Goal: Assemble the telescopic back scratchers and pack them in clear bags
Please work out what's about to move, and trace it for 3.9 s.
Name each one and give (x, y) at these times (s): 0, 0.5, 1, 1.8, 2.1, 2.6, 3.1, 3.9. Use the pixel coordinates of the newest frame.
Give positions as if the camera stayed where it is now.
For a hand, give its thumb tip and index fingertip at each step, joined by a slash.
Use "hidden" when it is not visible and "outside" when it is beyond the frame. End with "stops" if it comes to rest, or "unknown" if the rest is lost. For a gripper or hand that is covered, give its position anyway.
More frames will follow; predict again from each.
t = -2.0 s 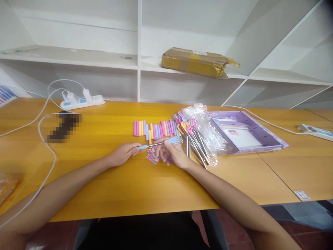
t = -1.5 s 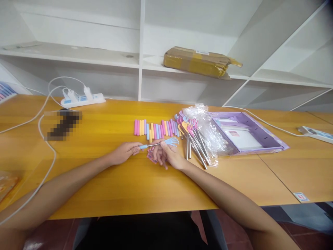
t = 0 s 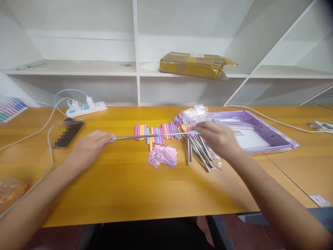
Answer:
blue telescopic back scratcher: (155, 135) (170, 150) (179, 142) (157, 160) (158, 164) (157, 157) (185, 157) (186, 148)
left hand: (108, 141)/(112, 140) (94, 156)/(92, 158) (94, 149)/(94, 148) (147, 164)/(148, 157) (149, 168)/(149, 162) (137, 160)/(130, 161) (97, 164)/(89, 166) (102, 159)/(109, 154)
right hand: (202, 132)/(193, 132) (245, 148)/(238, 142) (263, 140)/(265, 133) (178, 158)/(169, 159) (180, 163)/(170, 162) (187, 154)/(177, 154) (281, 157)/(272, 149) (268, 143)/(264, 139)

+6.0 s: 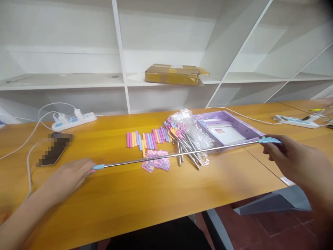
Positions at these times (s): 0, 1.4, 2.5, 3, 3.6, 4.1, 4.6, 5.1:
blue telescopic back scratcher: (182, 153) (141, 145) (141, 148) (145, 156) (147, 163) (149, 161) (149, 161) (147, 163)
clear plastic bag: hidden (202, 137) (162, 155) (136, 147) (120, 151) (121, 151) stops
right hand: (263, 147)/(263, 144) (196, 128)/(202, 125) (168, 136)/(172, 147) (148, 160)/(148, 160) (149, 163)/(155, 172) (151, 162)/(157, 170) (151, 163)/(155, 171) (147, 165)/(151, 174)

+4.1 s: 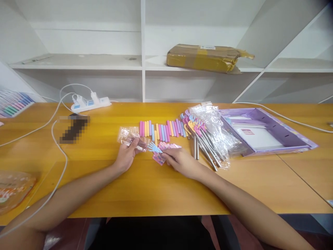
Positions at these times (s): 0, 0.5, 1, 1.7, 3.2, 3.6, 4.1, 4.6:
blue telescopic back scratcher: (161, 152) (161, 152) (160, 154) (145, 144) (136, 143) (140, 142) (133, 145) (134, 144)
left hand: (139, 139)/(138, 141) (141, 140)/(139, 141) (148, 148)/(147, 145) (141, 141)/(141, 142) (151, 154)/(155, 160) (150, 151)/(154, 157) (151, 155)/(154, 159) (150, 152)/(153, 158)
right hand: (163, 154)/(168, 163) (163, 155)/(167, 163) (159, 156)/(162, 165) (163, 153)/(168, 161) (158, 168)/(158, 158) (160, 170)/(160, 168) (158, 164)/(160, 153) (161, 160)/(160, 157)

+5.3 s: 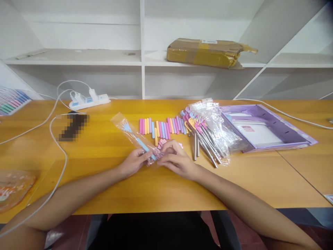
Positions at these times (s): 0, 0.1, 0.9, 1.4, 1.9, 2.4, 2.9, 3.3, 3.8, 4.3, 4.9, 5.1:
blue telescopic back scratcher: (139, 141) (139, 142) (143, 151) (148, 170) (147, 195) (147, 197) (150, 197) stops
clear plastic bag: (135, 137) (135, 138) (136, 144) (147, 166) (148, 189) (149, 190) (152, 193) stops
pink label card: hidden hidden hidden hidden hidden (170, 141) (160, 146) (161, 145) (158, 147) stops
left hand: (153, 152)/(153, 159) (155, 157)/(153, 164) (159, 169)/(158, 174) (138, 136)/(139, 136) (145, 141)/(145, 150) (145, 141)/(148, 151) (155, 151)/(162, 149) (156, 152)/(162, 148) (156, 152)/(161, 152) (155, 152)/(161, 151) (155, 157)/(158, 141) (156, 156)/(159, 143)
right hand: (162, 162)/(158, 164) (160, 161)/(157, 162) (157, 165)/(156, 151) (162, 196)/(164, 186) (171, 148)/(177, 145) (174, 139)/(174, 142) (163, 146)/(164, 145) (165, 144)/(166, 142) (165, 147)/(159, 142) (164, 149)/(159, 147) (168, 149)/(159, 141) (167, 150)/(158, 142)

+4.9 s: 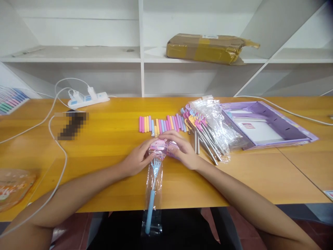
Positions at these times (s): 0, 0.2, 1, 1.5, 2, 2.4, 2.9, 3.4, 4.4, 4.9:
blue telescopic back scratcher: (152, 194) (152, 194) (151, 197) (151, 196) (151, 190) (156, 174) (233, 94) hidden hidden hidden
clear plastic bag: (153, 189) (153, 189) (152, 193) (152, 192) (152, 186) (155, 169) (242, 73) hidden hidden hidden
pink label card: (158, 146) (159, 146) (156, 149) (154, 149) (148, 142) (141, 134) (258, 39) (225, 103) stops
pink handle grip: (140, 124) (140, 124) (140, 124) (140, 124) (140, 124) (140, 124) (140, 124) (140, 124) (134, 131) (138, 131)
pink-claw telescopic back scratcher: hidden hidden hidden hidden hidden hidden hidden hidden (211, 134) (189, 128)
left hand: (155, 155)/(158, 139) (156, 154)/(159, 141) (156, 155)/(158, 150) (154, 149)/(155, 151) (154, 153)/(153, 144) (146, 139)/(144, 134) (145, 138)/(148, 139) (141, 139)/(143, 138) (134, 136)/(134, 126) (140, 133)/(141, 132)
right hand: (168, 147)/(159, 139) (167, 147)/(158, 139) (165, 154)/(157, 154) (165, 156)/(160, 159) (159, 169)/(164, 171) (156, 173)/(158, 164) (229, 102)/(224, 101) (246, 123)/(241, 122) (206, 126)/(214, 129) (203, 113)/(201, 121)

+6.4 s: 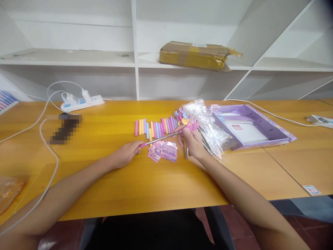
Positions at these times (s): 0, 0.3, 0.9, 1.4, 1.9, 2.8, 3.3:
pink handle grip: (140, 146) (141, 146) (141, 147) (140, 148) (139, 146) (113, 152) (97, 156)
pink-claw telescopic back scratcher: (169, 135) (169, 135) (160, 142) (155, 143) (154, 141) (169, 147) (179, 154)
left hand: (141, 148)/(144, 146) (141, 148)/(144, 146) (141, 149)/(144, 149) (141, 148)/(144, 150) (145, 146)/(148, 145) (102, 152)/(94, 156) (100, 157)/(93, 159)
right hand: (184, 128)/(175, 134) (184, 128)/(172, 135) (163, 140)/(166, 156) (156, 142)/(157, 156) (160, 141)/(157, 129) (230, 144)/(227, 147) (254, 153)/(255, 148)

